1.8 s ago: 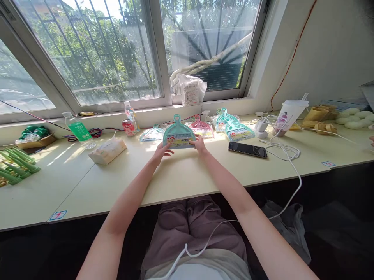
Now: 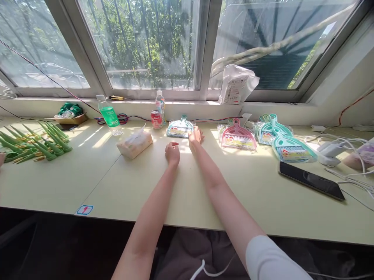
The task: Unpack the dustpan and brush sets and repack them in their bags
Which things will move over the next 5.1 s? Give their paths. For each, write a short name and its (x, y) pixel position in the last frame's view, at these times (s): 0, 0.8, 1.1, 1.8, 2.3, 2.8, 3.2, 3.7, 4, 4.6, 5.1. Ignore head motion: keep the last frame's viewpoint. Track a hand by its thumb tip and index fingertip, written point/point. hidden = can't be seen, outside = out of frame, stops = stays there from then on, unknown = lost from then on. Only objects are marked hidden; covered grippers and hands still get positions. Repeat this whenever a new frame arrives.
pink dustpan: (238, 136) (238, 136) (229, 136) (200, 142) (208, 144) (234, 133) (211, 140) (203, 153) (211, 162) (216, 164) (198, 160)
pink hand brush: (238, 135) (238, 135) (228, 134) (199, 140) (206, 143) (232, 130) (209, 138) (201, 152) (209, 159) (214, 159) (239, 166)
colorful paper label: (238, 143) (238, 143) (231, 144) (209, 156) (227, 153) (250, 143) (235, 153) (270, 166) (300, 177) stops
clear plastic bag: (238, 138) (238, 138) (229, 138) (201, 148) (205, 144) (178, 139) (156, 134) stops
left hand: (176, 147)/(178, 145) (180, 147)/(184, 146) (195, 143)/(196, 143) (197, 145)/(196, 139) (196, 143)/(202, 146) unknown
right hand: (191, 133)/(194, 128) (255, 141)/(261, 143) (249, 134)/(249, 136) (214, 150)/(215, 158) (220, 149)/(224, 145) (241, 142)/(247, 139) (225, 147)/(228, 143) (269, 145)/(262, 139) (223, 148)/(221, 150) (223, 148)/(218, 154) (235, 153)/(242, 161)

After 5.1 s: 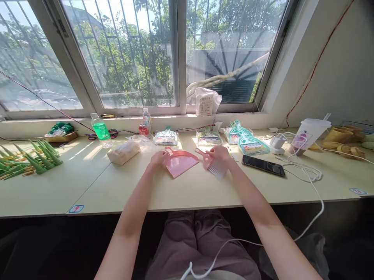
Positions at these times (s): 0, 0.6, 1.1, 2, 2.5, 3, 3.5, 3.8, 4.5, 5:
pink dustpan: (181, 163) (187, 164) (205, 171) (203, 170) (194, 161) (179, 146) (177, 149) (180, 150) (188, 154) (193, 156)
pink hand brush: (214, 163) (214, 159) (203, 170) (201, 169) (192, 160) (179, 146) (177, 147) (179, 149) (187, 153) (192, 154)
colorful paper label: (234, 155) (234, 155) (234, 155) (234, 155) (234, 155) (208, 152) (206, 164) (202, 161) (202, 159) (193, 160)
left hand: (169, 153)/(167, 159) (175, 158)/(172, 163) (190, 165)/(191, 157) (186, 163)/(193, 163) (190, 156)/(193, 155) (178, 153)/(177, 147) (172, 149)/(173, 147) (175, 150)/(174, 147) (185, 151)/(186, 150) (191, 160)/(192, 153)
right hand: (207, 151)/(213, 158) (210, 153)/(211, 152) (195, 164)/(197, 162) (194, 164)/(196, 164) (191, 151)/(191, 151) (211, 157)/(205, 155) (210, 161)/(213, 159) (211, 165)/(212, 162) (206, 156)/(201, 154) (201, 155)/(198, 153)

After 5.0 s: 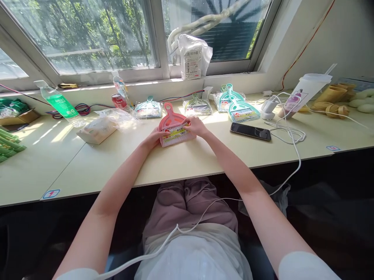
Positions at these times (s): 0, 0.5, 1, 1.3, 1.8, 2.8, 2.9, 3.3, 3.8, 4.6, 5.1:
pink dustpan: (175, 128) (172, 119) (174, 118) (174, 119) (174, 126) (174, 131) (170, 133) (174, 127) (168, 128) (171, 112) (174, 114)
pink hand brush: (174, 126) (170, 116) (171, 116) (171, 117) (171, 124) (171, 130) (167, 132) (171, 125) (165, 126) (170, 109) (173, 111)
colorful paper label: (176, 133) (174, 124) (177, 124) (179, 122) (179, 127) (180, 131) (177, 133) (178, 128) (170, 133) (174, 120) (177, 121)
clear plastic bag: (120, 118) (120, 118) (120, 118) (123, 118) (148, 128) (149, 131) (150, 132) (156, 127) (160, 124) (169, 108) (175, 111)
left hand: (172, 133)/(175, 125) (170, 128)/(167, 117) (155, 119)/(153, 114) (146, 130)/(146, 124) (155, 131)/(149, 120) (145, 125)/(146, 126) (146, 123)/(148, 125) (149, 123)/(149, 125) (154, 122)/(158, 122) (156, 114)/(166, 114) (161, 116)/(170, 115)
right hand: (185, 127)/(182, 125) (181, 121)/(182, 117) (179, 123)/(180, 120) (179, 123)/(181, 120) (181, 127)/(180, 122) (182, 130)/(180, 125) (179, 132)/(177, 126) (179, 128)/(178, 123) (171, 130)/(172, 127) (175, 121)/(177, 118) (179, 121)/(179, 117)

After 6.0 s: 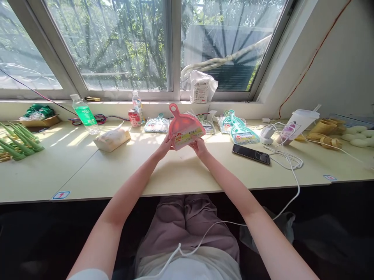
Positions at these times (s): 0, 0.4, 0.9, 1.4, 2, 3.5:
pink dustpan: (185, 129) (186, 129) (186, 129) (185, 131) (185, 129) (181, 136)
pink hand brush: (184, 127) (185, 126) (185, 127) (184, 128) (184, 127) (181, 134)
colorful paper label: (188, 136) (188, 136) (189, 137) (188, 137) (188, 135) (182, 142)
clear plastic bag: (186, 130) (186, 129) (186, 131) (186, 131) (186, 131) (181, 138)
left hand: (177, 133)/(178, 131) (178, 135)/(178, 132) (179, 136)/(178, 132) (179, 136)/(179, 132) (180, 142)/(181, 135) (175, 142)/(179, 144)

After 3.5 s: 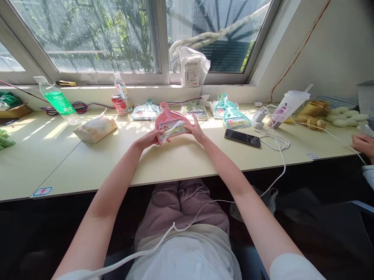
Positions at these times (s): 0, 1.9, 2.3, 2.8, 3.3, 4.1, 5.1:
pink dustpan: (171, 124) (143, 117) (145, 110) stops
pink hand brush: (171, 122) (143, 115) (145, 109) stops
colorful paper label: (173, 131) (141, 120) (144, 114) stops
clear plastic bag: (172, 127) (144, 119) (144, 112) stops
teal dustpan: (236, 118) (236, 118) (236, 118) (236, 118) (237, 117) (209, 113) (175, 122)
teal hand brush: (235, 117) (235, 117) (235, 117) (235, 117) (236, 115) (208, 111) (174, 121)
colorful paper label: (238, 123) (238, 123) (238, 123) (238, 123) (241, 121) (215, 118) (180, 127)
clear plastic bag: (237, 121) (237, 121) (237, 121) (237, 121) (238, 118) (211, 115) (176, 124)
left hand: (165, 130)/(170, 133) (124, 123)/(118, 120) (139, 127)/(137, 124) (144, 128)/(143, 125) (142, 129)/(145, 129) (149, 117)/(151, 117) unknown
right hand: (184, 127)/(185, 118) (151, 122)/(153, 120) (155, 116)/(159, 113) (157, 114)/(163, 112) (222, 124)/(226, 117) (197, 125)/(197, 120) (164, 136)/(163, 130)

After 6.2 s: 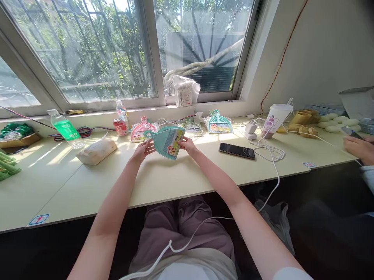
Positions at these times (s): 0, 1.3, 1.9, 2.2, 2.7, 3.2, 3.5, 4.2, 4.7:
teal dustpan: (167, 142) (175, 142) (168, 143) (168, 148) (175, 159) (167, 152) (160, 154) stops
teal hand brush: (166, 141) (173, 142) (166, 142) (166, 145) (173, 157) (185, 140) (196, 154) (200, 151) (200, 151)
colorful paper label: (175, 144) (184, 141) (180, 141) hidden hidden hidden hidden hidden hidden
clear plastic bag: (164, 142) (114, 155) (118, 162) stops
left hand: (153, 141)/(155, 141) (120, 137)/(118, 137) (161, 139)/(164, 142) (159, 140)/(166, 146) (169, 143)/(172, 151) (159, 142)/(161, 149) (150, 146)/(149, 151) (136, 141)/(139, 145) (139, 143)/(139, 146)
right hand: (175, 142)/(177, 138) (182, 141)/(183, 136) (179, 142)/(179, 143) (209, 127)/(203, 134) (170, 147)/(175, 146) (184, 130)/(185, 138) (195, 144)/(198, 143) (205, 135)/(205, 137) (201, 138)/(204, 139)

